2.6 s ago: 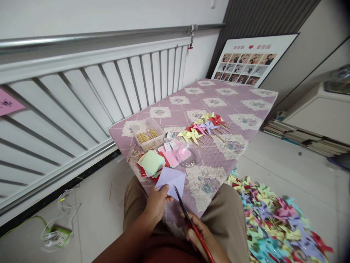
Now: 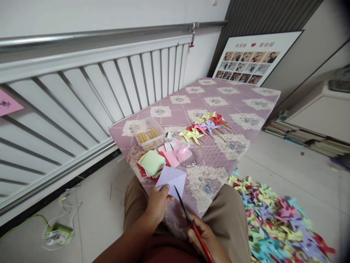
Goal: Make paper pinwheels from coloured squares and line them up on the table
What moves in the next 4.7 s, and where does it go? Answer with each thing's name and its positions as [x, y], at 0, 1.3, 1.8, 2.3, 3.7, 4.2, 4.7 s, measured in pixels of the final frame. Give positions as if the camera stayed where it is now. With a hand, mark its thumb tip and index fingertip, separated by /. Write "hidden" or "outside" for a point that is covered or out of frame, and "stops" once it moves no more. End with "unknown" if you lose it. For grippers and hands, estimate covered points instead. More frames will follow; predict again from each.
lavender paper square: [172, 180] [164, 177] [177, 212] [182, 195] [167, 175] stops
red-handled scissors: hidden [195, 222] [200, 209] [203, 201] [187, 220] [186, 222] hidden
left hand: [171, 184]/[171, 182] [161, 180]/[160, 178] [171, 208]/[175, 210] [173, 201]/[181, 200] [164, 177]/[163, 175] [163, 179]/[163, 175] [164, 181]/[165, 177]

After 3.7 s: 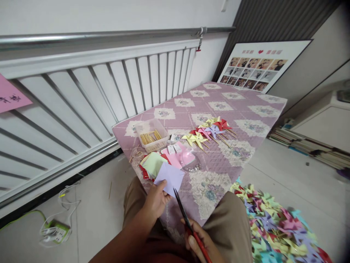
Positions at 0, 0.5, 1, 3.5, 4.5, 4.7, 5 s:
lavender paper square: [170, 178] [169, 179] [169, 181] [181, 193] stops
red-handled scissors: [190, 227] [188, 228] hidden [215, 177] [211, 176] [211, 175] [213, 179]
left hand: [167, 181]/[166, 178] [166, 182]/[166, 179] [167, 185]/[168, 181] [178, 193]/[176, 194] [177, 192]/[175, 193] stops

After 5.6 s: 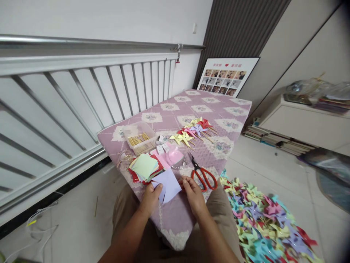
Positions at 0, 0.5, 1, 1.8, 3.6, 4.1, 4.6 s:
lavender paper square: [167, 185] [172, 182] [178, 175] [169, 175] [173, 178] stops
left hand: [162, 184]/[165, 183] [162, 183]/[165, 184] [176, 182]/[176, 179] [169, 175]/[167, 172] [173, 179]/[172, 177] [174, 181]/[173, 179] [175, 183]/[173, 180]
right hand: [183, 180]/[180, 178] [178, 183]/[178, 185] [182, 180]/[179, 177] [179, 187]/[181, 179] [178, 185]/[177, 190] stops

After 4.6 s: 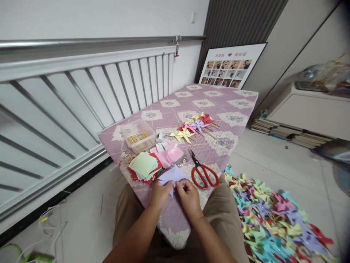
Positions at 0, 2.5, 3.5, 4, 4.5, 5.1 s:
lavender paper square: [173, 177] [168, 186] [170, 184] stops
left hand: [174, 181]/[172, 178] [166, 192]/[168, 188] [168, 189]/[169, 184] [171, 189]/[172, 183] [172, 191]/[172, 186] [174, 187]/[174, 186]
right hand: [177, 182]/[178, 188] [172, 187]/[173, 193] [173, 187]/[178, 171] [174, 187]/[180, 168] [177, 182]/[186, 170] [175, 186]/[183, 175]

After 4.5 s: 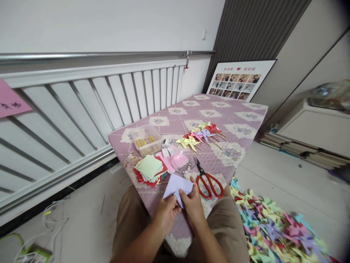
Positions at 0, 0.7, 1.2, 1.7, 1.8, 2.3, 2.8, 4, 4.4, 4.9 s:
lavender paper square: [178, 188] [177, 189] [170, 190] [171, 201] [171, 202] [173, 202] [174, 202] [177, 203] stops
left hand: [176, 195]/[176, 191] [178, 192]/[178, 191] [169, 191]/[170, 187] [170, 201]/[173, 200] [170, 202]/[173, 200] [173, 203]/[177, 202] [173, 204]/[176, 203] [177, 205]/[179, 204] [175, 203]/[178, 206] [175, 204]/[178, 207]
right hand: [181, 188]/[191, 176] [179, 191]/[187, 181] [187, 196]/[186, 187] [181, 209]/[180, 210] [181, 208]/[180, 212] [178, 203]/[180, 210] [178, 203]/[179, 209] [180, 203]/[185, 184] [178, 202]/[179, 191] [178, 203]/[176, 200]

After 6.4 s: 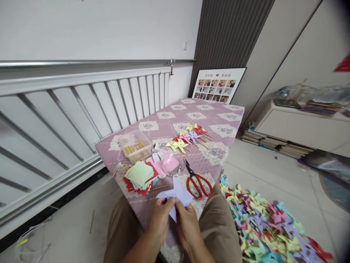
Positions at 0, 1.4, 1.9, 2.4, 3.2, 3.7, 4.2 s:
lavender paper square: [176, 196] [169, 202] stops
left hand: [175, 197]/[174, 196] [165, 200]/[166, 200] [168, 203]/[170, 204] stops
right hand: [175, 198]/[174, 192] [178, 208]/[174, 207] [174, 205]/[175, 212] [173, 204]/[176, 212] [174, 205]/[175, 211] [174, 202]/[178, 180] [174, 203]/[176, 180]

